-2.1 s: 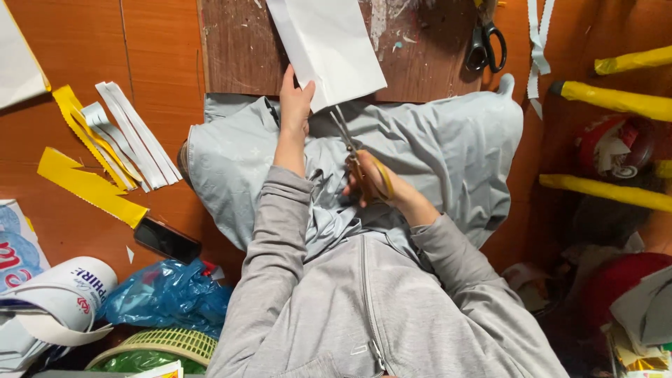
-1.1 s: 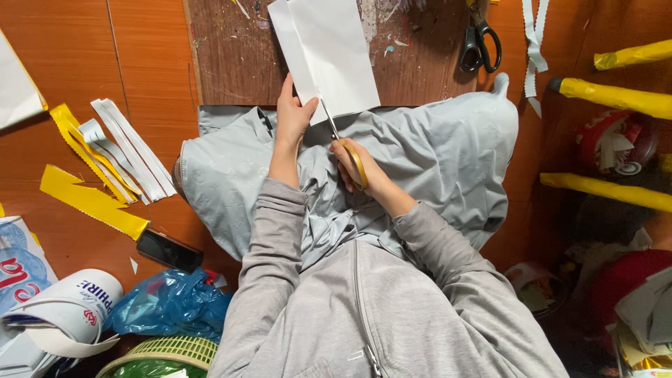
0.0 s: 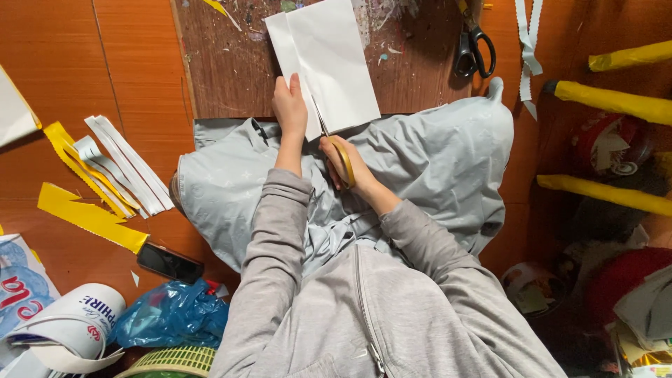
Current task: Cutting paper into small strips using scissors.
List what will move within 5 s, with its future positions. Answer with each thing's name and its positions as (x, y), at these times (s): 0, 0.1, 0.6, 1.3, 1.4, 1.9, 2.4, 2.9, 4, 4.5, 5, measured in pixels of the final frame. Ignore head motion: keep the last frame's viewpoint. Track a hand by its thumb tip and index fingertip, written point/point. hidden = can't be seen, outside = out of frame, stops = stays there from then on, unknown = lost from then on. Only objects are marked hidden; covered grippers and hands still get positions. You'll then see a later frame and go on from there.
gold-handled scissors: (332, 145) (333, 146) (329, 131) (327, 118) (328, 115) (330, 99) (330, 81) (414, 29) (428, 34) stops
folded white paper sheet: (323, 66) (324, 66) (328, 68) (335, 72) (335, 70) (346, 79) (351, 76) (357, 63) (127, 109) (205, 292) (179, 270)
white paper strip: hidden hidden hidden hidden hidden hidden hidden (312, 78) (148, 176) (208, 324) (140, 144)
left hand: (294, 73)/(291, 91) (294, 74)/(292, 91) (297, 74)/(295, 91) (305, 78)/(303, 94) (306, 77)/(305, 96) (313, 82)/(317, 97) (317, 84)/(328, 89) (311, 76)/(318, 81) (152, 175)/(155, 168) (208, 320)/(209, 319) (170, 174)/(171, 183)
right hand: (322, 139)/(321, 151) (324, 136)/(320, 148) (320, 124)/(319, 142) (318, 106)/(320, 123) (321, 106)/(320, 123) (318, 87)/(316, 100) (318, 67)/(319, 85) (412, 45)/(432, 14) (339, 96)/(333, 96) (328, 283)/(312, 278) (313, 292)/(304, 287)

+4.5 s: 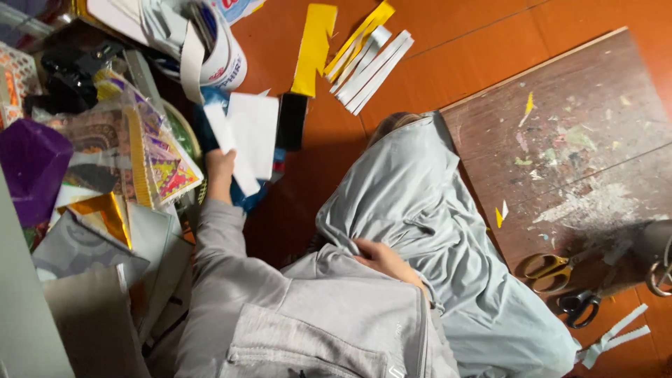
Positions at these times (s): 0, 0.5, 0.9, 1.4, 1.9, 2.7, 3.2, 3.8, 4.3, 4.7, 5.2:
folded white paper sheet: (253, 134) (273, 110) stops
white paper strip: (231, 147) (455, 76) (367, 77) (305, 79) (533, 210) (546, 218) (492, 240) (500, 227) (488, 231) (492, 230) (504, 232)
left hand: (236, 147)/(235, 147) (431, 102)/(418, 103) (371, 78)/(373, 80) (304, 76)/(306, 73) (516, 223)/(527, 214) (510, 231)/(517, 223) (503, 211)/(518, 213) (495, 221)/(487, 221) (490, 227)/(493, 213) (500, 222)/(501, 226) (507, 228)/(499, 235)
right hand: (353, 258)/(347, 242) (345, 247)/(337, 236) (358, 238)/(350, 221) (363, 236)/(352, 218) (520, 222)/(521, 215) (526, 227)/(527, 220) (514, 230)/(522, 225) (523, 233)/(527, 225) (518, 220)/(510, 218) (526, 219)/(519, 217) (534, 232)/(522, 234)

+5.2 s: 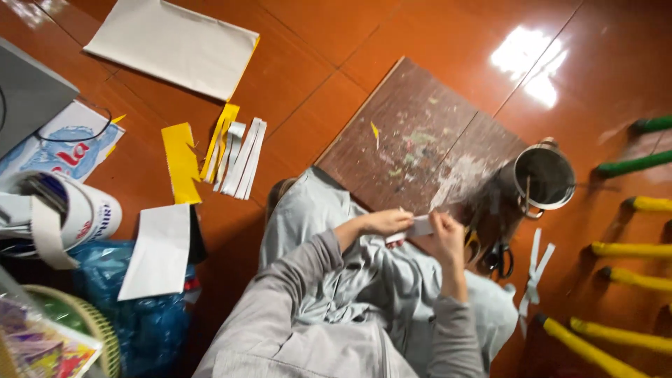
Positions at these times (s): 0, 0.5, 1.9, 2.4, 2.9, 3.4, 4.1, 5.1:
gold-handled scissors: (471, 242) (471, 242) (417, 247) (411, 252) (409, 250) (404, 247) stops
white paper strip: (414, 227) (398, 233) (401, 173) (415, 199) (414, 207) (410, 213) (406, 217) (407, 222)
left hand: (413, 223)/(413, 232) (412, 214)/(422, 217) (390, 177)/(395, 184) (402, 197)/(404, 205) (404, 204)/(404, 212) (397, 212)/(400, 216) (399, 214)/(399, 222) (397, 217)/(399, 226)
right hand: (431, 214)/(426, 221) (423, 215)/(414, 221) (413, 247)/(412, 245) (405, 244)/(410, 232) (401, 246)/(405, 241) (395, 240)/(400, 239) (393, 248)/(396, 246) (396, 252)/(398, 248)

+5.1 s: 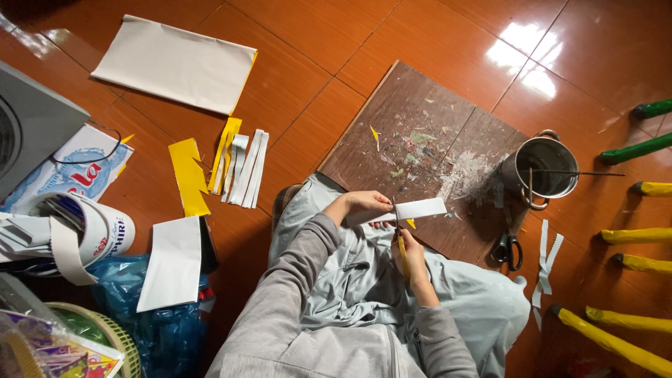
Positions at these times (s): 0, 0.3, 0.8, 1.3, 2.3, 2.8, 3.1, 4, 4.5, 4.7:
gold-handled scissors: (400, 239) (407, 232) (429, 231) (486, 239) (398, 237) (400, 239) (400, 240) (413, 240) stops
white paper strip: (402, 211) (375, 214) (385, 242) (433, 231) (390, 182) (395, 188) (397, 188) (397, 208) stops
left hand: (393, 207)/(395, 216) (393, 204)/(397, 213) (408, 237)/(406, 249) (396, 211)/(396, 223) (394, 199)/(394, 199) (398, 205)/(398, 205) (400, 206)/(399, 207) (407, 215)/(406, 215) stops
right hand: (394, 241)/(395, 237) (395, 234)/(399, 233) (412, 232)/(423, 220) (462, 236)/(477, 228) (389, 236)/(391, 229) (389, 236)/(393, 235) (391, 242)/(394, 236) (404, 235)/(404, 225) stops

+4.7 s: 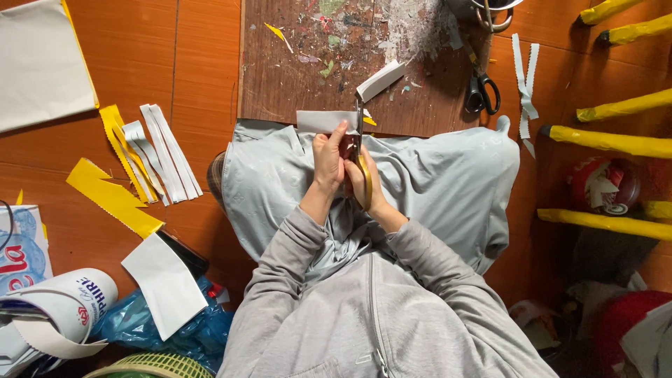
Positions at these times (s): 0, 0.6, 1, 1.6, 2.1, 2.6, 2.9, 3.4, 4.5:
white paper strip: (327, 122) (325, 117) (327, 106) (326, 101) (332, 98) (335, 104) (338, 109) (337, 115) (339, 120)
left hand: (343, 123)/(343, 133) (349, 123)/(349, 130) (348, 120)/(351, 123) (346, 121)/(348, 124) (344, 125)/(342, 128) (341, 131)/(335, 137) (340, 137)/(340, 137) (334, 122)/(332, 127) (334, 114)/(334, 119)

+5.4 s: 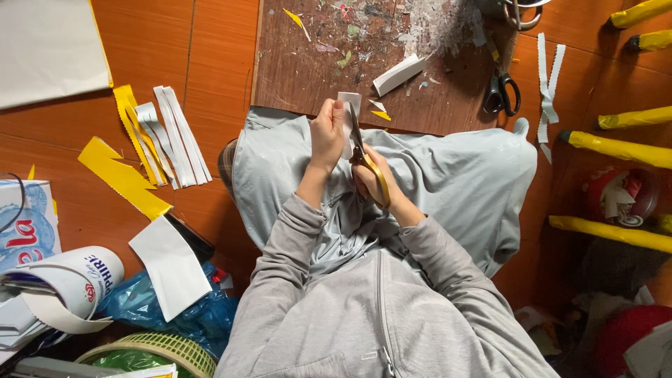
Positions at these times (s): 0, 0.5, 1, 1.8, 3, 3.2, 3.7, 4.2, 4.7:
gold-handled scissors: (363, 155) (366, 151) (369, 148) (371, 150) (381, 161) (378, 161) (373, 152) (398, 135) (382, 147)
white paper strip: (349, 121) (354, 126) (356, 132) (357, 141) (367, 134) (370, 137) (346, 143) (313, 100) (208, 93)
left hand: (339, 101)/(341, 115) (350, 107)/(347, 121) (354, 110)/(348, 125) (357, 119)/(356, 119) (359, 133)/(360, 132) (361, 137)/(363, 133) (356, 125)/(360, 123) (310, 82)/(310, 83) (199, 71)/(201, 75)
right hand: (356, 167)/(352, 160) (356, 160)/(355, 151) (364, 162)/(360, 155) (365, 160)/(361, 146) (376, 171)/(377, 158) (372, 167)/(375, 151) (370, 160)/(365, 139) (384, 137)/(388, 133) (370, 151)/(371, 154)

